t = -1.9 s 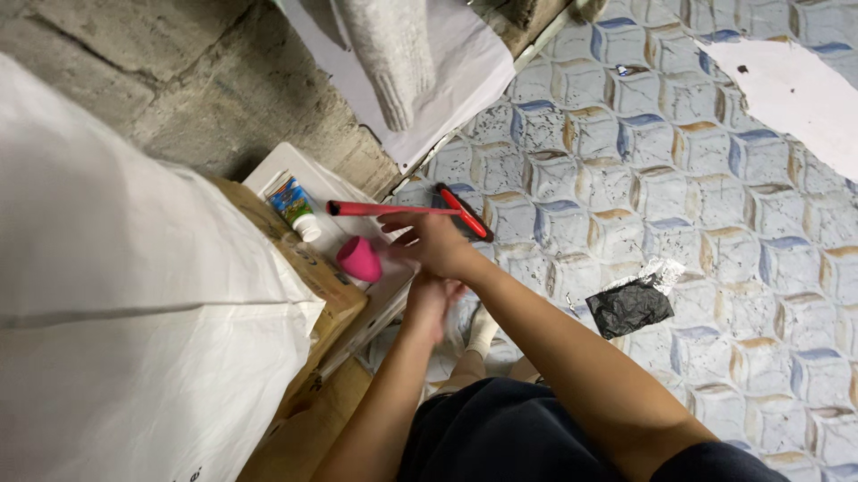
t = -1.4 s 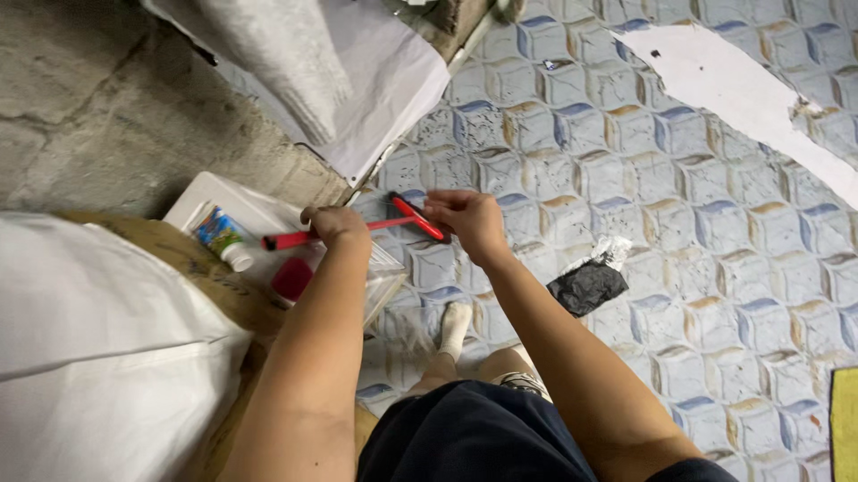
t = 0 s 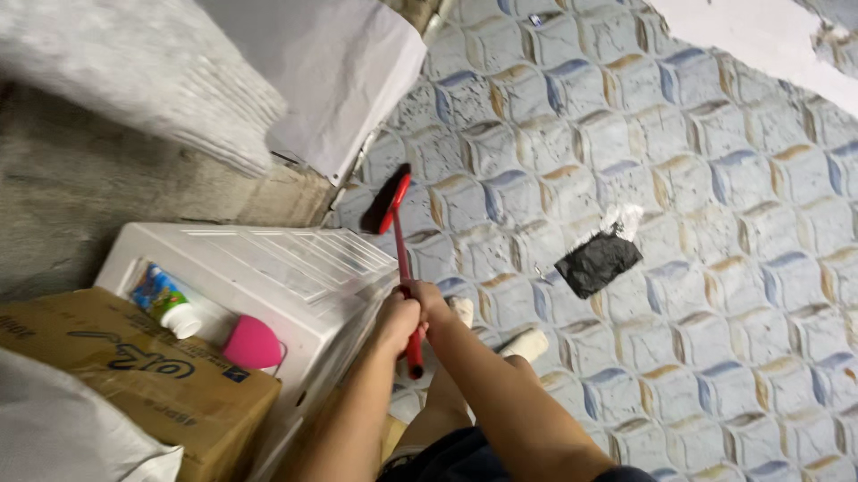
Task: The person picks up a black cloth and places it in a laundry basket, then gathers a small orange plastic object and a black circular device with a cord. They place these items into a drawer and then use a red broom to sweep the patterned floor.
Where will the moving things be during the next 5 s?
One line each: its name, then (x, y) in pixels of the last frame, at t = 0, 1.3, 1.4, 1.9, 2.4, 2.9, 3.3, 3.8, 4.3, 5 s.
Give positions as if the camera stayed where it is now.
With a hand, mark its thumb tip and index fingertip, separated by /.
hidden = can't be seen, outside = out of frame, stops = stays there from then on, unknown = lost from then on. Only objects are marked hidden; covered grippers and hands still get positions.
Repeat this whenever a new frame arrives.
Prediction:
red broom: (402, 254) (448, 260) (429, 254) (539, 325) (501, 409) (524, 436) (484, 467) outside outside (475, 464)
clear plastic bag: hidden hidden hidden hidden (486, 390) (486, 390) (478, 390) (553, 394) (738, 314) (738, 314)
left hand: (413, 310)/(420, 303) (433, 328)/(437, 316) (437, 321)/(435, 317) (534, 381)/(537, 376) (525, 473)/(513, 458) outside outside outside outside outside
right hand: (397, 282)/(393, 291) (422, 292)/(418, 296) (414, 288)/(410, 298) (497, 340)/(487, 346) (470, 416)/(465, 418) (490, 478)/(483, 467) outside outside outside (476, 477)/(471, 481)

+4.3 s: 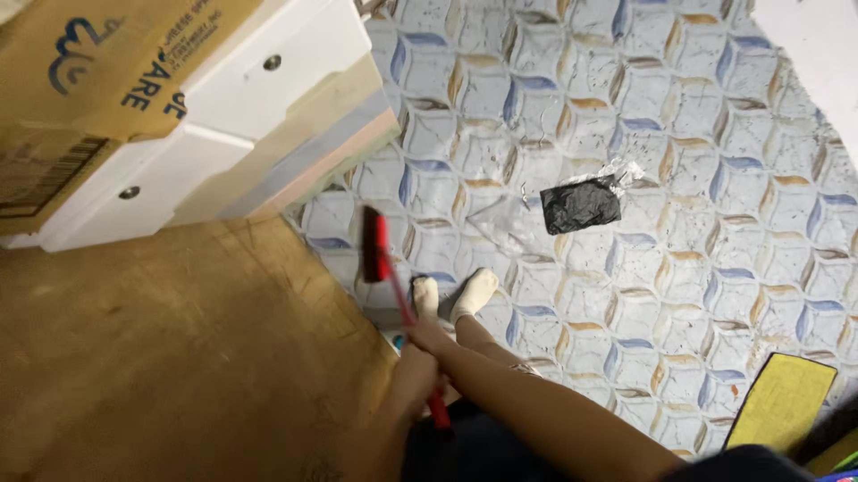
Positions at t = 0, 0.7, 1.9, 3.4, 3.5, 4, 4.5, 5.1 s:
red broom: (401, 301) (408, 244) (510, 52) outside outside outside outside outside
left hand: (432, 345)/(441, 354) (443, 323)/(440, 335) (541, 108)/(533, 121) (528, 15)/(526, 33) (556, 10)/(549, 26) outside outside outside
right hand: (406, 333)/(401, 336) (401, 288)/(394, 292) (483, 102)/(474, 103) (491, 16)/(480, 18) (517, 19)/(506, 20) (564, 6)/(555, 19) outside outside

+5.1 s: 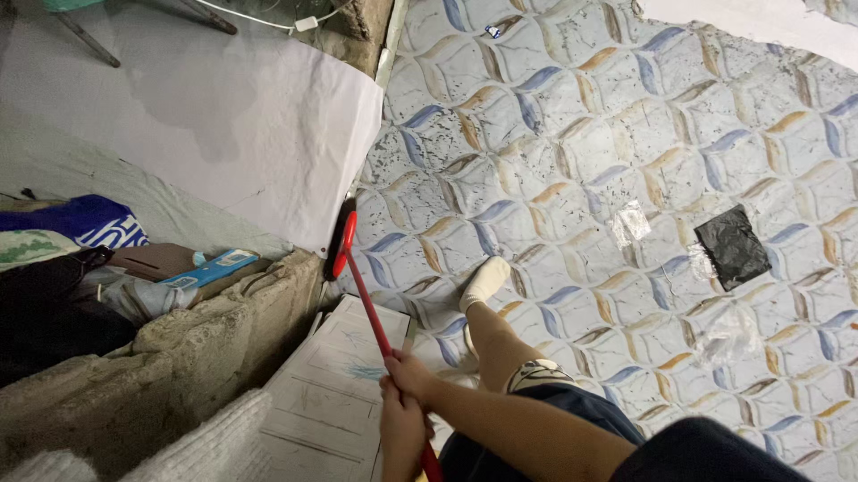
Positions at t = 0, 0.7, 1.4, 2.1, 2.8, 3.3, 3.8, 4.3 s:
red broom: (371, 315) (419, 200) (442, 188) (364, 205) (352, 132) (395, 82) (393, 82) (482, 130)
left hand: (406, 387)/(391, 377) (436, 270)/(428, 254) (451, 286)/(439, 260) (371, 282)/(374, 264) (370, 187)/(374, 181) (389, 133)/(397, 141) (385, 150)/(394, 151) (433, 186)/(444, 187)
right hand: (385, 357)/(379, 356) (417, 243)/(415, 244) (436, 243)/(433, 235) (360, 242)/(366, 237) (360, 179)/(354, 179) (386, 123)/(382, 123) (381, 132)/(379, 131) (447, 175)/(461, 171)

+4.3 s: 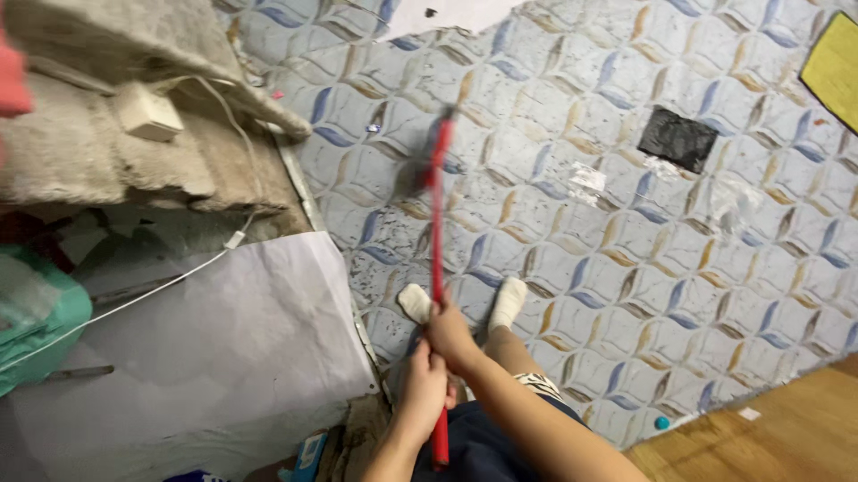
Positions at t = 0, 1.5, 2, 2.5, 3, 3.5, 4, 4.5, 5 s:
red broom: (437, 261) (492, 319) (511, 352) (592, 311) (477, 376) (468, 382) (609, 352) (476, 313) (498, 239)
left hand: (438, 349)/(445, 337) (511, 375)/(512, 368) (531, 395)/(531, 379) (565, 373)/(567, 360) (535, 444)/(532, 440) (536, 444)/(533, 441) (618, 418)/(616, 422) (541, 402)/(535, 393) (559, 301)/(556, 299)
right hand: (436, 306)/(441, 289) (497, 366)/(500, 370) (527, 379)/(529, 402) (568, 358)/(554, 360) (469, 407)/(460, 416) (460, 383)/(465, 386) (561, 345)/(567, 346) (448, 334)/(463, 339) (489, 269)/(496, 278)

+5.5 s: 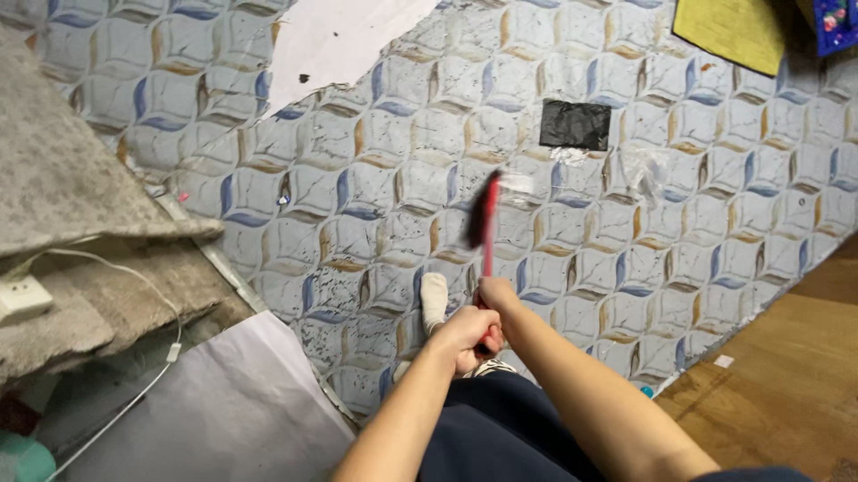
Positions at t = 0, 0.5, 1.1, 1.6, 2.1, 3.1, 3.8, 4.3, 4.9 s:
red broom: (488, 257) (433, 244) (215, 285) (239, 228) (124, 262) (101, 217) (229, 208) (167, 160) (351, 102)
shiny white wrapper: (515, 185) (614, 182) stops
tiny pink scrap: (184, 197) (184, 197) (184, 197) (184, 197) (184, 197) (184, 197) (184, 197) (184, 197) (369, 59)
left hand: (500, 323)/(492, 325) (432, 336)/(432, 319) (272, 312)/(272, 321) (202, 316)/(201, 317) (158, 308)/(167, 307) (106, 298)/(113, 300) (245, 280)/(248, 272) (192, 240)/(196, 243) (312, 154)/(312, 156)
right hand: (479, 285)/(476, 295) (421, 271)/(420, 282) (252, 309)/(260, 317) (250, 270)/(244, 284) (162, 295)/(173, 313) (127, 257)/(145, 267) (259, 247)/(262, 249) (196, 209)/(197, 217) (348, 161)/(345, 169)

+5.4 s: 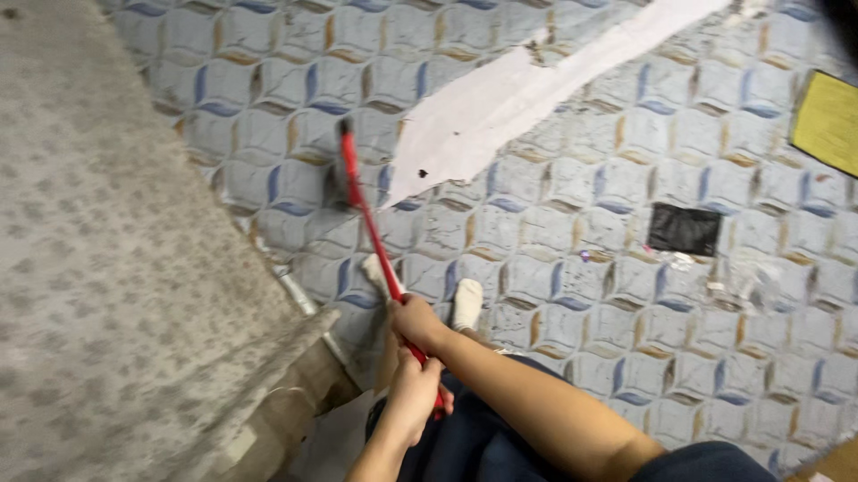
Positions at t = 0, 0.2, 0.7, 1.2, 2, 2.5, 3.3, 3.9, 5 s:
red broom: (383, 261) (303, 278) (363, 234) (300, 196) (394, 182) (258, 160) (339, 86) (248, 71) (238, 6)
left hand: (436, 358)/(435, 351) (370, 331)/(372, 335) (402, 292)/(409, 291) (255, 293)/(264, 287) (374, 230)/(370, 233) (274, 225)/(280, 217) (343, 126)/(345, 131) (280, 99)/(290, 101) (233, 57)/(239, 68)
right hand: (391, 303)/(390, 313) (324, 311)/(332, 327) (386, 276)/(388, 281) (288, 244)/(293, 253) (399, 214)/(394, 222) (284, 210)/(289, 217) (359, 135)/(355, 151) (277, 128)/(281, 139) (251, 64)/(254, 73)

